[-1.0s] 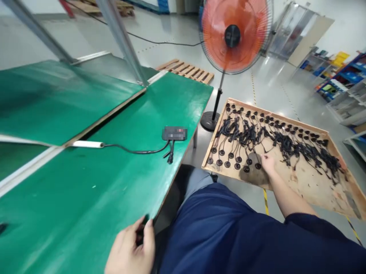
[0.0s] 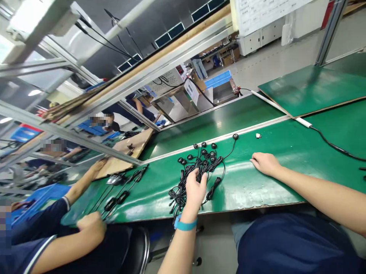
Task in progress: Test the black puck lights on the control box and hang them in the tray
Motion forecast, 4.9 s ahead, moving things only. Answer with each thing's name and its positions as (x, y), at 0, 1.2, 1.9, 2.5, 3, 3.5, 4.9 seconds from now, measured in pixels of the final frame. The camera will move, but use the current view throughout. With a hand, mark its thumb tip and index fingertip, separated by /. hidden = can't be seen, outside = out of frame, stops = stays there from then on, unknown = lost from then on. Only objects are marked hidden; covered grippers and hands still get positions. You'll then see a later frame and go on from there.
black puck light with cable: (214, 188) (214, 188) (214, 188) (228, 174) (241, 167) (251, 166) (251, 166)
black puck light with cable: hidden hidden hidden hidden (236, 176) (241, 185) (241, 185)
left hand: (205, 173)/(199, 169) (198, 167)/(196, 167) (198, 161)/(194, 162) (224, 179)/(222, 178) (240, 177)/(240, 177) (208, 168)/(206, 169) (189, 144)/(188, 149)
right hand: (254, 160)/(255, 162) (252, 160)/(253, 163) (252, 159)/(253, 162) (253, 159)/(253, 162) (253, 158)/(254, 161) (252, 159)/(253, 161) (241, 192)/(234, 162)

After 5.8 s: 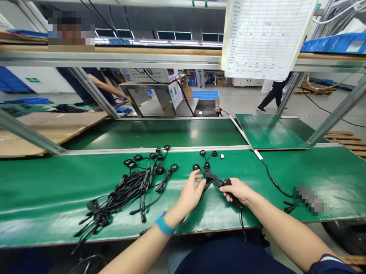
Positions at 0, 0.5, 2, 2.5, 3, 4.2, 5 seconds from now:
black puck light with cable: (220, 182) (216, 182) (228, 191) (229, 189) (239, 180) stops
black puck light with cable: hidden hidden (254, 210) (254, 210) (254, 210) hidden (256, 191)
left hand: (206, 180)/(202, 174) (230, 214)/(228, 204) (194, 174)/(191, 166) (185, 191)/(182, 188) (205, 176)/(204, 175) (196, 177)/(195, 175) (219, 203)/(220, 199)
right hand: (219, 189)/(225, 190) (215, 194)/(221, 180) (241, 169)/(243, 167) (232, 194)/(233, 190) (246, 177)/(247, 175) (248, 194)/(247, 194) (250, 191)/(254, 192)

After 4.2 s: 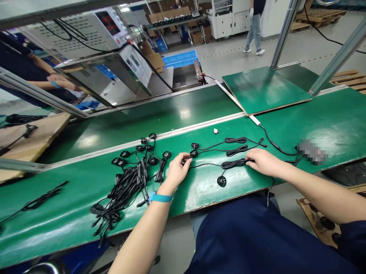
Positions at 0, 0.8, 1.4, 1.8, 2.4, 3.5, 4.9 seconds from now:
black puck light with cable: hidden (255, 158) (247, 169) (222, 175) (227, 173) (244, 167) (239, 167)
left hand: (191, 159)/(190, 156) (219, 178)/(219, 173) (207, 189)/(206, 185) (182, 185)/(179, 183) (193, 188)/(188, 181) (270, 163)/(270, 164) (207, 138)/(208, 139)
right hand: (247, 163)/(247, 163) (249, 160)/(254, 159) (248, 169)/(245, 168) (223, 171)/(223, 167) (239, 165)/(237, 161) (281, 164)/(278, 163) (284, 163)/(283, 161)

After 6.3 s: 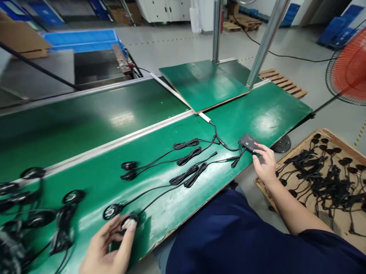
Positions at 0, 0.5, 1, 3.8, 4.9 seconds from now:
small white test piece: (125, 224) (125, 222) (125, 222) (106, 211) (128, 198)

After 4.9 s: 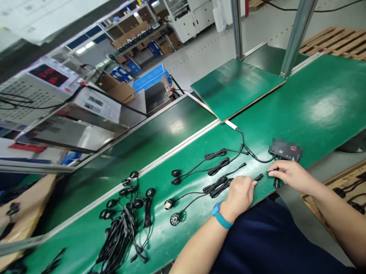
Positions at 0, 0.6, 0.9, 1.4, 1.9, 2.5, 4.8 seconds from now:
small white test piece: (168, 205) (168, 205) (168, 205) (168, 205) (168, 205) (180, 201) (174, 202)
black puck light with cable: (214, 185) (225, 179) (225, 179) (227, 176) (229, 174) (229, 177) (227, 179)
left hand: (256, 184)/(255, 187) (264, 172)/(261, 174) (265, 170)/(263, 173) unknown

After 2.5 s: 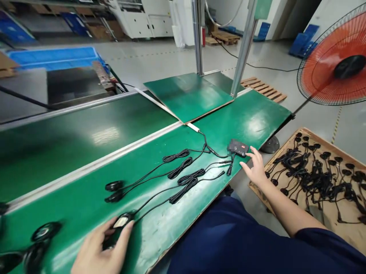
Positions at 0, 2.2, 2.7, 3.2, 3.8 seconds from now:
small white test piece: (121, 221) (110, 225) (102, 193) (109, 201) (114, 188)
left hand: (129, 227)/(116, 220) (114, 225)/(125, 220) (104, 191)/(106, 197) (114, 199)/(110, 201) (222, 169)/(218, 166)

